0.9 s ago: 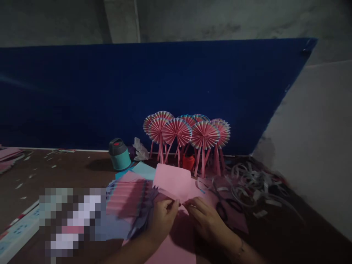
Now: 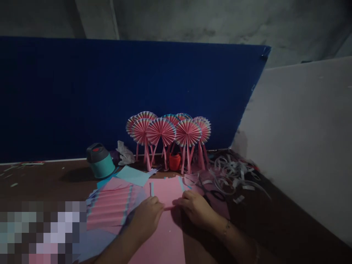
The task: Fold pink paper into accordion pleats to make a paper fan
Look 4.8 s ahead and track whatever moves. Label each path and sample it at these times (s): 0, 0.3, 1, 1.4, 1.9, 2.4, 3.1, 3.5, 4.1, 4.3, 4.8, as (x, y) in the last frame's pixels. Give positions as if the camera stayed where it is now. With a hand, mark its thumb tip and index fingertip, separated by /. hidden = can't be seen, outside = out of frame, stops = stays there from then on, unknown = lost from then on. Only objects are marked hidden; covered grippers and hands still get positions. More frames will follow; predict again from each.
pink paper with blue edges: (167, 195) (167, 196) (168, 196) (167, 197) (167, 197) (167, 196) (167, 196) (167, 192) (162, 182) (159, 183) (167, 196)
left hand: (161, 207)/(164, 212) (157, 207)/(160, 213) (153, 204)/(156, 206) (152, 204)/(156, 207) (152, 205)/(156, 208) (152, 205)/(156, 207) (154, 208)/(163, 210) (140, 201)/(147, 205) (155, 193)/(157, 203) (151, 193)/(155, 188) (165, 208)/(170, 204)
right hand: (182, 205)/(175, 206) (184, 200)/(184, 205) (183, 199)/(184, 204) (183, 198)/(184, 204) (184, 199)/(184, 204) (184, 199)/(184, 203) (185, 206)/(180, 206) (184, 202)/(180, 203) (177, 210)/(172, 209) (185, 199)/(179, 188) (180, 209)/(177, 207)

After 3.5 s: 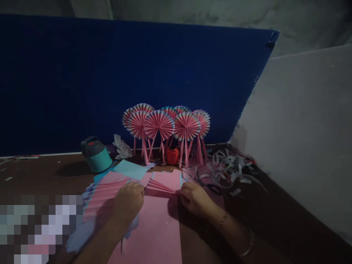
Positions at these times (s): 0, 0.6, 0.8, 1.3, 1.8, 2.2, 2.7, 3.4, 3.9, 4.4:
pink paper with blue edges: (164, 186) (159, 176) (156, 177) (164, 189) (164, 191) (163, 191) (163, 191) (164, 191) (163, 184) (161, 180)
left hand: (137, 195)/(144, 198) (151, 187)/(154, 196) (148, 186)/(152, 182) (162, 201)/(167, 197) (152, 198)/(158, 200) (151, 195)/(156, 198) (150, 195)/(154, 198) (152, 201)/(164, 200) (135, 195)/(141, 198) (163, 190)/(162, 198)
right hand: (181, 195)/(177, 196) (174, 203)/(169, 201) (182, 192)/(176, 182) (176, 201)/(174, 199) (179, 193)/(172, 194) (177, 191)/(178, 195) (178, 191)/(180, 194) (179, 197)/(171, 196) (181, 197)/(175, 197) (174, 203)/(166, 200)

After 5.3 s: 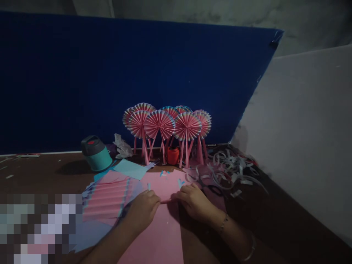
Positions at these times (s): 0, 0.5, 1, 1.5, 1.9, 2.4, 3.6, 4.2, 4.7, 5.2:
left hand: (157, 201)/(160, 207) (152, 195)/(156, 199) (151, 195)/(154, 198) (152, 195)/(155, 199) (153, 202)/(169, 197) (137, 193)/(145, 197) (161, 201)/(164, 200) (155, 199)/(160, 204) (155, 194)/(158, 199) (154, 194)/(157, 198)
right hand: (180, 199)/(173, 200) (178, 191)/(180, 195) (177, 189)/(181, 195) (179, 190)/(180, 194) (179, 195)/(174, 196) (182, 198)/(175, 196) (175, 199)/(173, 200) (180, 196)/(176, 197) (179, 192)/(174, 194) (181, 192)/(178, 193)

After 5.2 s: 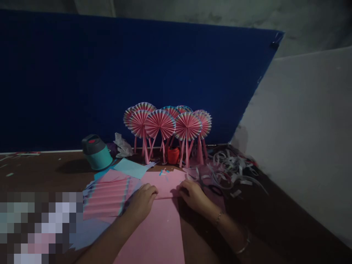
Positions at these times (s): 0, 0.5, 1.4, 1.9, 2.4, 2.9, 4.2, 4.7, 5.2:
pink paper with blue edges: (167, 194) (166, 194) (165, 194) (160, 179) (158, 180) (168, 192) (166, 195) stops
left hand: (155, 193)/(157, 197) (154, 193)/(158, 199) (148, 196)/(154, 203) (155, 192)/(158, 196) (157, 188)/(159, 193) (160, 202)/(164, 198) (155, 195)/(159, 198) (154, 195)/(158, 198) (151, 195)/(156, 198)
right hand: (181, 191)/(178, 192) (181, 191)/(178, 193) (182, 197)/(175, 197) (181, 190)/(173, 188) (175, 201)/(164, 195) (174, 198)/(171, 197) (178, 191)/(178, 193) (181, 190)/(177, 193) (180, 191)/(176, 191)

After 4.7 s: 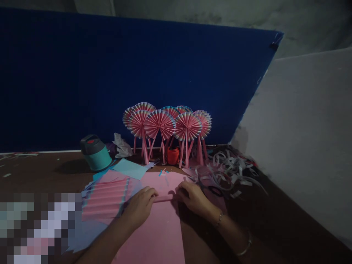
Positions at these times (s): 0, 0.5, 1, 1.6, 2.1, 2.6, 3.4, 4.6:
right hand: (181, 191)/(177, 194) (180, 192)/(175, 192) (179, 195)/(174, 195) (180, 195)/(179, 197) (181, 194)/(179, 196) (181, 194)/(179, 195) (180, 200)/(181, 203) (173, 204)/(167, 199)

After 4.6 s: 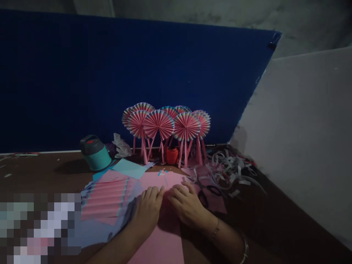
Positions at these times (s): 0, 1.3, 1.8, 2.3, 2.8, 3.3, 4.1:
pink paper with blue edges: (166, 194) (162, 198) (162, 196) (162, 197) (162, 196) (171, 182) (158, 183)
left hand: (154, 201)/(163, 189) (150, 199)/(156, 202) (149, 197)/(155, 198) (150, 197)/(154, 200) (155, 197)/(156, 201) (162, 185)/(163, 185) (154, 173)/(154, 171)
right hand: (172, 204)/(166, 199) (177, 198)/(169, 197) (177, 195)/(167, 194) (177, 194)/(170, 193) (176, 192)/(171, 190) (178, 187)/(177, 192) (162, 190)/(166, 197)

